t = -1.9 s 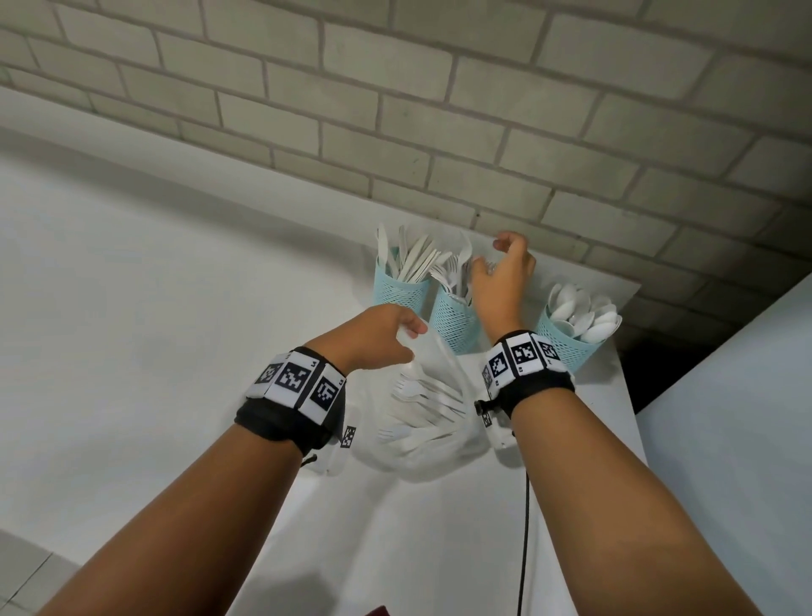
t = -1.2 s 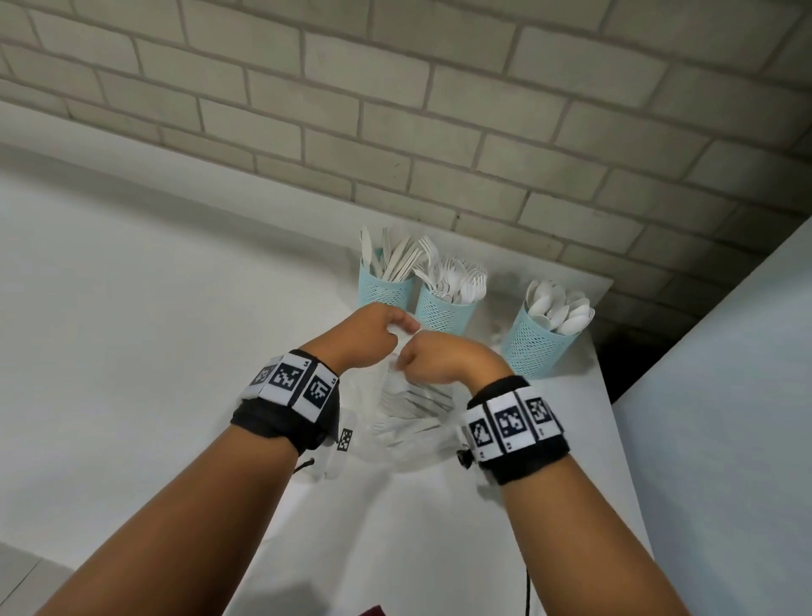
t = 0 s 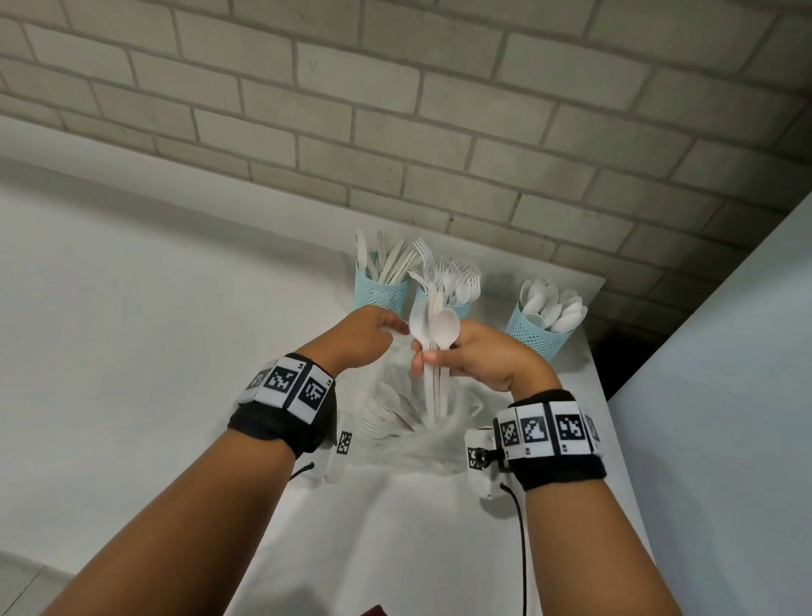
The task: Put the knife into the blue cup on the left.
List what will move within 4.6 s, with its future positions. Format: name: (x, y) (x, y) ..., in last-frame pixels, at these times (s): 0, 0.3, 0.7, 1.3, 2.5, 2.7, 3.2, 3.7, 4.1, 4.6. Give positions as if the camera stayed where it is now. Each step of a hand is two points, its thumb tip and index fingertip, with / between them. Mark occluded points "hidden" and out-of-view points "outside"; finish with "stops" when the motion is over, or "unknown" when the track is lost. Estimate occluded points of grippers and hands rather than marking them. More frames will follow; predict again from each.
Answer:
bunch of white plastic cutlery: (435, 356) (442, 309) (437, 316) (417, 321) (416, 312) (417, 310) (417, 310) (419, 299) (396, 287) (347, 285)
pair of white plastic knives: hidden hidden hidden hidden hidden hidden hidden hidden (421, 285) (438, 222)
left hand: (377, 335)/(409, 326) (425, 295)/(449, 304) (429, 324)/(441, 342) (426, 335)/(436, 330) (423, 322)/(436, 316) (418, 308)/(435, 316) (420, 307)/(432, 314) (415, 312)/(422, 311) (393, 288)/(404, 306) (361, 285)/(378, 294)
right hand: (420, 360)/(412, 356) (437, 299)/(428, 294) (427, 299)/(419, 303) (439, 292)/(425, 296) (547, 301)/(542, 294) (548, 296)/(564, 281) (422, 287)/(418, 307) (443, 270)/(435, 266) (414, 252)/(421, 252) (460, 192)/(479, 184)

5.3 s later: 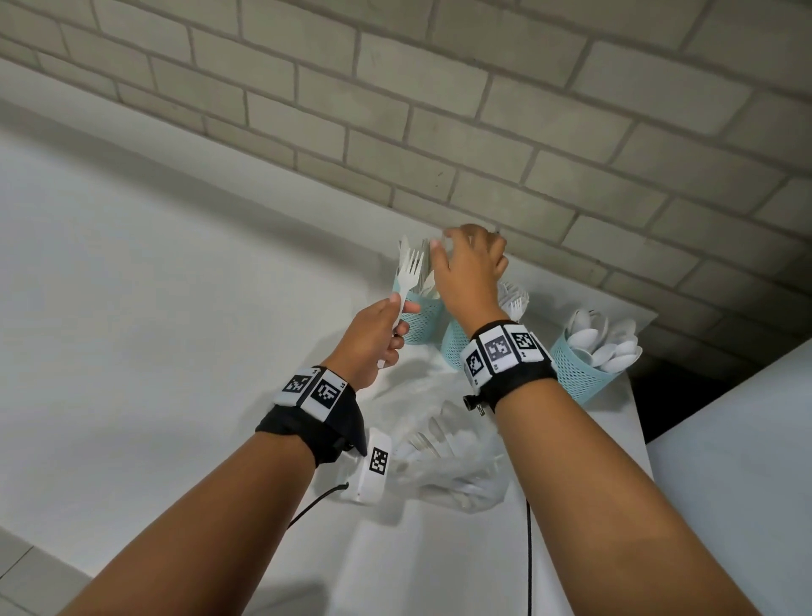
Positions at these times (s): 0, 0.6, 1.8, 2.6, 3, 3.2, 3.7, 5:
clear plastic bag: (444, 451) (455, 445) (434, 433) (444, 426) (447, 432) (447, 432) (442, 439) (453, 467)
bunch of white plastic cutlery: (401, 298) (552, 259) hidden hidden hidden hidden hidden hidden
bunch of white plastic spoons and knives: hidden hidden hidden hidden hidden hidden (440, 412) (463, 352)
left hand: (396, 291)/(419, 308) (476, 355)/(452, 363) (433, 386)/(443, 367) (435, 390)/(458, 371) (427, 402)/(454, 373) (411, 387)/(436, 399) (400, 386)/(426, 375) (476, 349)/(484, 368)
right hand: (438, 243)/(445, 236) (613, 216)/(589, 222) (431, 447)/(439, 416) (416, 415)/(425, 413) (424, 425)/(427, 421) (423, 424)/(428, 413) (451, 443)/(454, 442) (468, 317)/(445, 323)

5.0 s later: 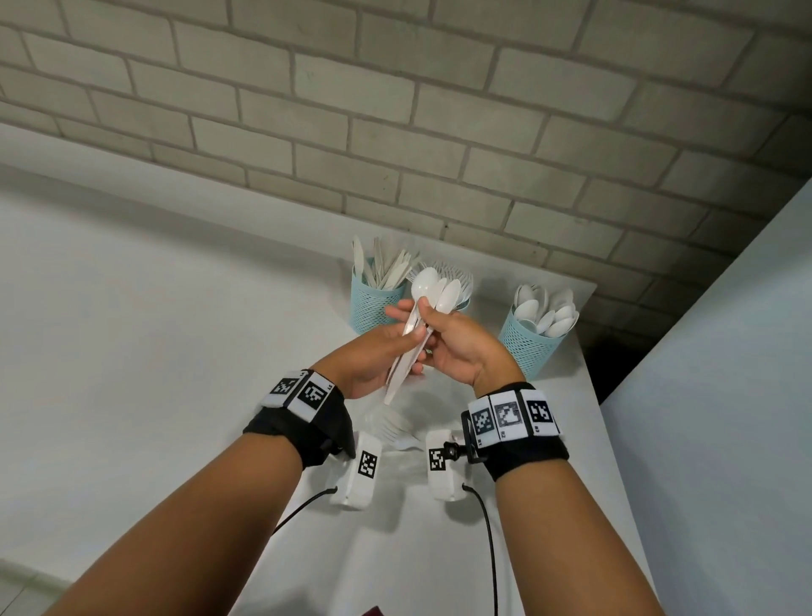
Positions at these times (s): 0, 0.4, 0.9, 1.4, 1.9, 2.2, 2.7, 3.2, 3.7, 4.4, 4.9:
bunch of white plastic spoons and knives: (416, 330) (410, 333) (406, 322) (414, 319) (424, 322) (428, 324) (403, 342) (398, 350) (418, 341) (433, 327) (430, 328)
few white plastic spoons: hidden hidden (457, 341) (442, 341) (446, 344) (447, 345) (461, 320) (458, 320) (464, 323) (575, 280) hidden
left hand: (427, 326)/(437, 343) (420, 336)/(430, 333) (411, 335)/(415, 330) (419, 325)/(417, 344) (412, 325)/(415, 342) (410, 326)/(410, 345) (415, 354)/(409, 361) (416, 324)/(439, 340) (434, 324)/(442, 339) (442, 310)/(460, 325) (433, 320)/(454, 324)
right hand: (418, 299)/(397, 306) (442, 295)/(429, 295) (472, 287)/(471, 292) (441, 289)/(436, 295) (448, 283)/(444, 286) (443, 298)/(445, 295) (493, 293)/(489, 287) (485, 296)/(499, 273) (495, 271)/(506, 272) (654, 235)/(619, 244) (539, 286)/(542, 283)

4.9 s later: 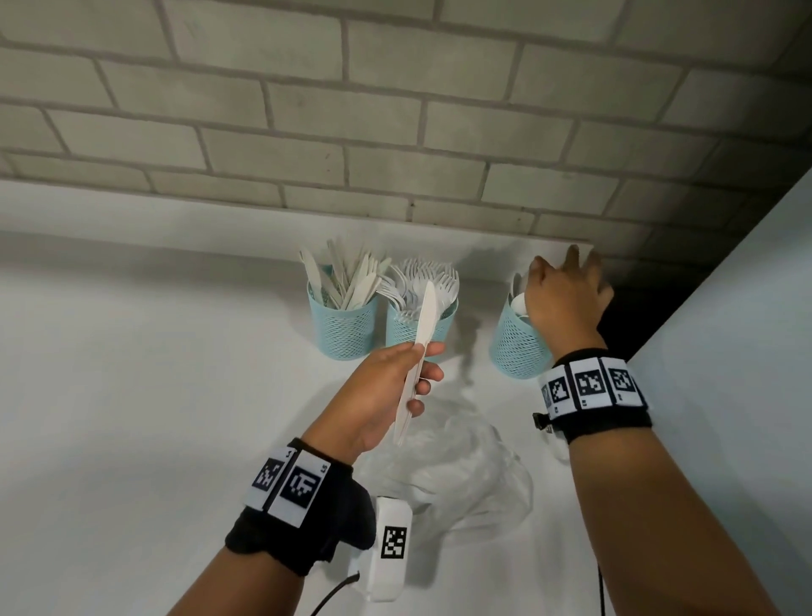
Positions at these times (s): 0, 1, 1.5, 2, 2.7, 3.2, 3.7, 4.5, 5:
clear plastic bag: (450, 470) (450, 470) (450, 470) (417, 487) (402, 472) (403, 476) (396, 465) (409, 466) (419, 471)
bunch of white plastic spoons and knives: (417, 356) (405, 369) (368, 234) hidden hidden hidden hidden hidden hidden
bunch of white plastic forks and knives: hidden hidden hidden hidden hidden hidden (401, 457) (482, 380) (478, 376)
left hand: (420, 345)/(446, 345) (414, 364)/(427, 361) (393, 467)/(378, 385) (366, 448)/(380, 433) (378, 466)/(391, 407) (357, 477)/(393, 424) (325, 472)/(365, 412) (319, 520)/(349, 451) (386, 492)/(379, 448)
right hand: (537, 270)/(538, 262) (408, 309)/(405, 293) (386, 187)/(386, 190) (357, 257)/(357, 259) (409, 515)/(409, 469) (401, 514)/(404, 460) (405, 484)/(412, 473) (460, 365)/(458, 352) (473, 321)/(464, 324)

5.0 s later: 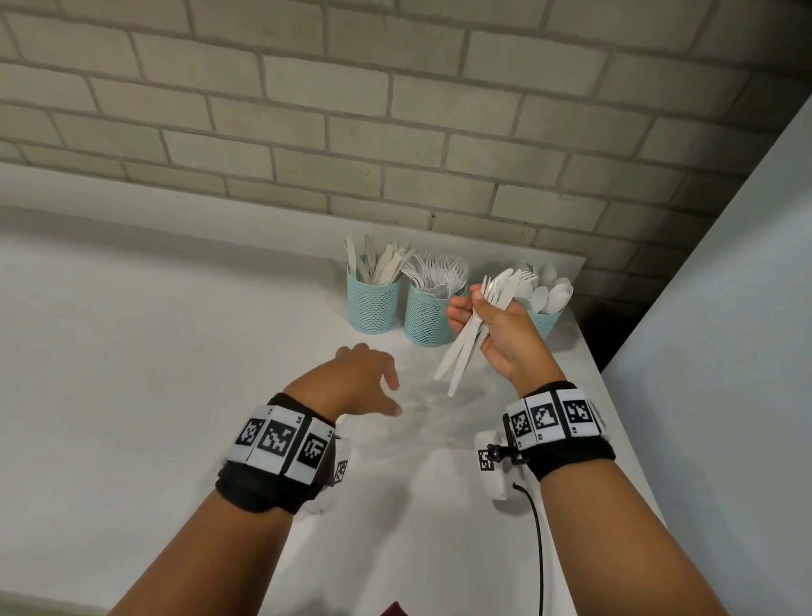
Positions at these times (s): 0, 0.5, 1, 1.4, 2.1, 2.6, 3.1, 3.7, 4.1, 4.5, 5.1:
bunch of white plastic forks and knives: (477, 330) (436, 345) (422, 350) (407, 346) (413, 343) (414, 334) (368, 312) (347, 295) (356, 289) (400, 295) (438, 301)
pair of white plastic knives: hidden hidden hidden (449, 334) (462, 301) (471, 310) (447, 233) hidden hidden hidden hidden
left hand: (402, 408)/(398, 382) (450, 333)/(461, 353) (437, 350)/(446, 340) (426, 350)/(435, 344) (421, 327)/(430, 330) (420, 319)/(432, 344) (366, 304)/(384, 309) (353, 295)/(361, 293) (359, 288)/(368, 288) (392, 298)/(413, 299) (429, 315)/(426, 298)
right hand: (475, 289)/(468, 288) (434, 290)/(417, 311) (436, 307)/(430, 301) (471, 292)/(457, 305) (426, 297)/(425, 290) (455, 267)/(451, 272) (468, 191)/(452, 198) (389, 222)/(385, 199) (374, 211)/(378, 204) (399, 271)/(401, 250) (453, 277)/(448, 258)

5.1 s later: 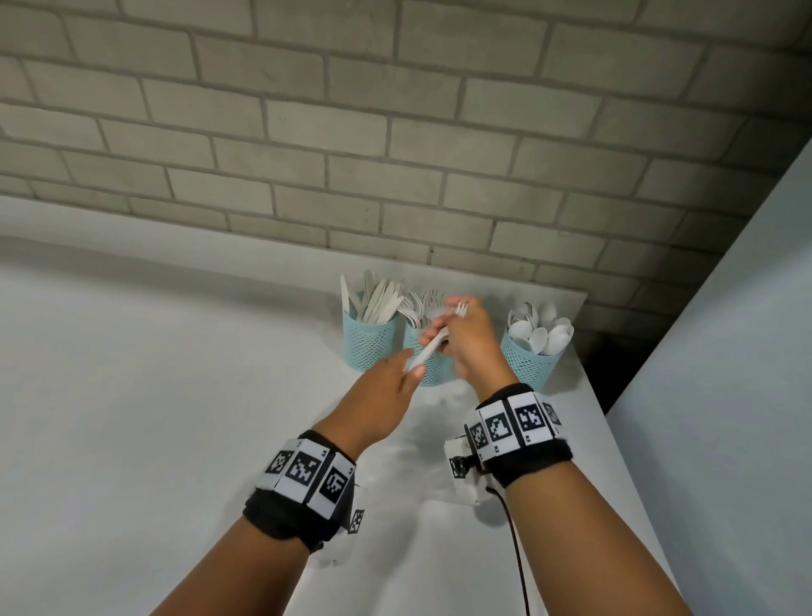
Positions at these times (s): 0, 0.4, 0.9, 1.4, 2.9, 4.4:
clear plastic bag: (419, 451) (419, 451) (415, 433) (408, 442) (374, 409) (374, 409)
bunch of white plastic forks and knives: (434, 343) (473, 287) hidden hidden hidden hidden
left hand: (424, 360)/(421, 340) (382, 440)/(357, 385) (363, 417)/(389, 424) (380, 467)/(374, 417) (379, 338)/(356, 307) (382, 349)/(372, 310)
right hand: (449, 318)/(445, 298) (511, 251)/(499, 245) (439, 298)/(431, 284) (440, 449)/(427, 427) (339, 317)/(393, 296) (342, 282)/(356, 271)

